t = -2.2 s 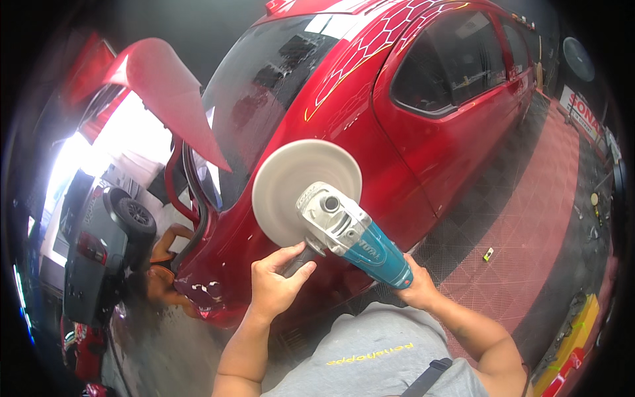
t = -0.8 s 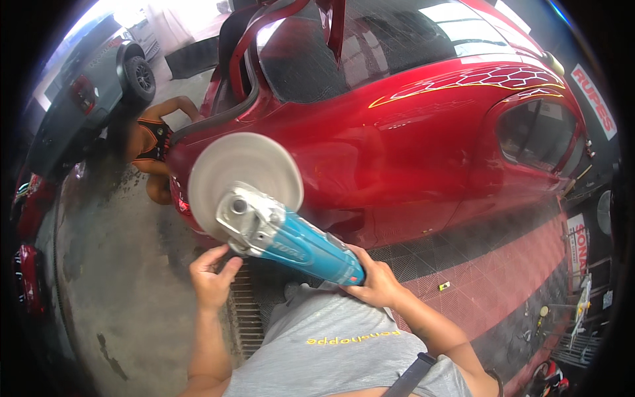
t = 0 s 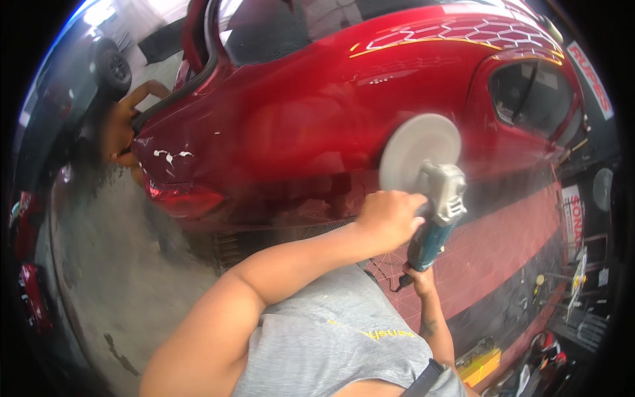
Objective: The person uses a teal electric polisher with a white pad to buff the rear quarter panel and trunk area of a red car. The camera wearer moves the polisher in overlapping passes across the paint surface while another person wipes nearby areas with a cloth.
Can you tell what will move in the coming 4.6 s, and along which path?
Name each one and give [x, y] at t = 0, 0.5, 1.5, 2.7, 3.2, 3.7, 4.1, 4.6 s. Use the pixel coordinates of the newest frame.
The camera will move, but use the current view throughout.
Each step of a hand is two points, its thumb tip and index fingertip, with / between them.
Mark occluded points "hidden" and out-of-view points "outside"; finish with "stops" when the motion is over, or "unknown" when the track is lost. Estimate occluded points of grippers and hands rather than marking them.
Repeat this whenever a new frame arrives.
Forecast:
teal electric polisher with white pad: [439, 198] [244, 220] [365, 193] [415, 162] [398, 202] [279, 210] [407, 201] [399, 185]
left hand: [418, 225]/[416, 202] [223, 255]/[212, 239] [337, 218]/[334, 193] [406, 191]/[395, 183] [391, 233]/[374, 223] [256, 243]/[254, 242] [394, 228]/[383, 211] [402, 213]/[394, 189]
right hand: [404, 269]/[407, 262] [315, 268]/[321, 238] [373, 260]/[384, 235] [461, 214]/[465, 185] [442, 249]/[444, 221] [369, 246]/[365, 213] [418, 248]/[425, 226] [398, 237]/[406, 214]

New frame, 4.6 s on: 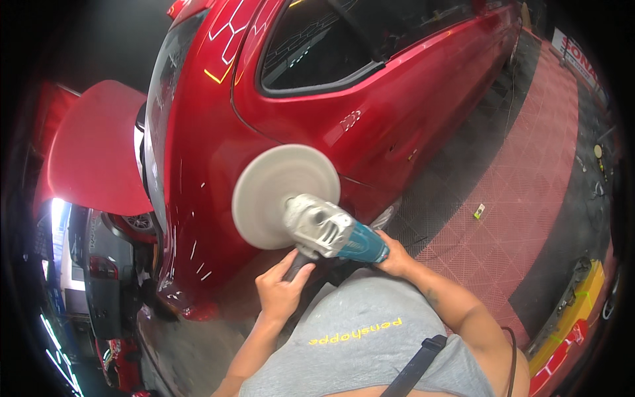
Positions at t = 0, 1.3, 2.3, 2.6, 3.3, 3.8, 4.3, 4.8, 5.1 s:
teal electric polisher with white pad: [322, 227] [243, 223] [242, 151] [232, 71] [213, 61] [225, 148] [241, 45] [256, 216] [214, 275]
left hand: [311, 266]/[295, 249] [230, 266]/[218, 251] [187, 182]/[184, 161] [170, 96]/[174, 93] [160, 102]/[169, 99] [185, 197]/[182, 179] [250, 100]/[273, 107] [251, 269]/[267, 210] [214, 307]/[220, 251]
right hand: [371, 261]/[370, 233] [327, 256]/[321, 228] [293, 249]/[295, 210] [296, 195]/[298, 158] [313, 170]/[315, 129] [328, 239]/[324, 192] [343, 144]/[351, 115] [340, 282]/[334, 238] [309, 308]/[293, 255]

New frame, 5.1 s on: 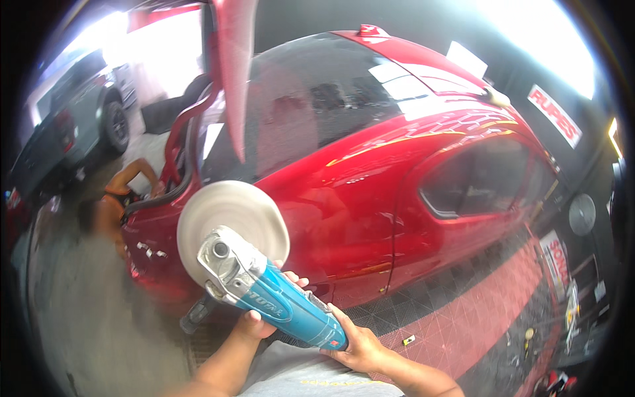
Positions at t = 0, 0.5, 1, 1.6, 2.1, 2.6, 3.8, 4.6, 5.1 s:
teal electric polisher with white pad: [248, 276] [480, 152] [462, 150] [224, 230] [211, 220] [201, 208] [181, 269] [233, 291] [384, 229]
left hand: [259, 315]/[283, 261] [496, 158]/[495, 167] [479, 138]/[491, 150] [211, 231]/[266, 230] [196, 226]/[249, 226] [185, 201]/[240, 201] [159, 289]/[217, 280] [242, 332]/[260, 291] [378, 278]/[386, 255]
right hand: [322, 352]/[334, 303] [479, 252]/[483, 242] [517, 256]/[515, 232] [291, 380]/[350, 316] [252, 390]/[328, 327] [221, 351]/[299, 302] [230, 392]/[266, 337] [272, 353]/[289, 324] [343, 318]/[356, 300]

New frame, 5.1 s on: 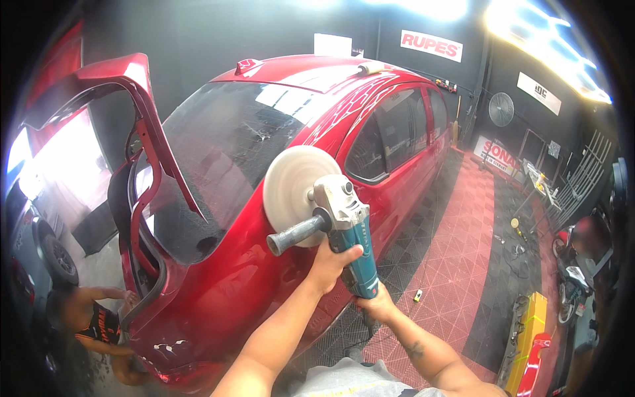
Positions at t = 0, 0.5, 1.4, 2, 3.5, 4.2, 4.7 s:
teal electric polisher with white pad: [339, 216] [265, 325] [319, 301] [227, 369] [191, 387] [156, 394] [174, 391]
left hand: [359, 250]/[353, 232] [308, 357]/[296, 324] [339, 347]/[329, 316] outside/[255, 367] outside outside outside
right hand: [354, 303]/[354, 283] [317, 370]/[317, 341] [344, 372]/[339, 359] outside/[289, 379] outside outside outside

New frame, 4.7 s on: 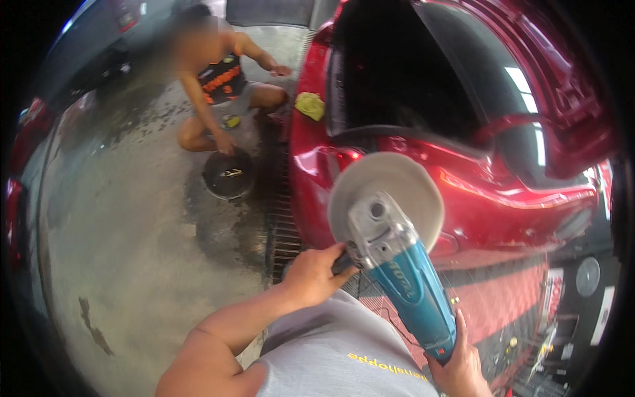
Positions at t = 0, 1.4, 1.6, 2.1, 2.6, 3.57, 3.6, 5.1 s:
teal electric polisher with white pad: [389, 243] [395, 277] [429, 292] [388, 245] [400, 266] [449, 278] [442, 279] [467, 245]
left hand: [350, 270]/[346, 250] [358, 305]/[354, 284] [390, 324]/[388, 300] [332, 270]/[327, 252] [371, 299]/[373, 278] [434, 307]/[437, 285] [427, 310]/[429, 288] [375, 309]/[388, 253]
right hand: [428, 356]/[461, 308] [429, 367]/[455, 325] [443, 374]/[468, 337] [409, 362]/[437, 308] [427, 350]/[450, 311] [429, 332]/[442, 314] [427, 334]/[440, 315] [465, 261]/[457, 244]

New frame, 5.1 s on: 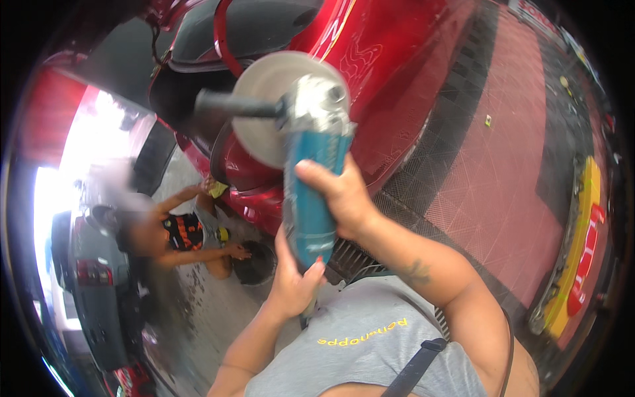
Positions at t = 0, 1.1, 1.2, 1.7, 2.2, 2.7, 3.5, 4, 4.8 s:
teal electric polisher with white pad: [313, 139] [298, 160] [278, 175] [323, 142] [253, 199] [300, 143] [246, 201] [314, 130] [276, 164]
left hand: [319, 264]/[287, 221] [253, 269]/[230, 213] [244, 282]/[219, 229] [278, 257]/[251, 197] [256, 302]/[228, 259] [290, 257]/[260, 213] [256, 299]/[225, 260] [301, 255]/[268, 207] [278, 278]/[242, 232]
right hand: [297, 166]/[308, 151] [284, 184]/[273, 168] [262, 207]/[256, 180] [312, 165]/[295, 152] [232, 228]/[250, 193] [280, 154]/[282, 145] [222, 236]/[245, 195] [297, 142]/[294, 137] [254, 190]/[260, 164]

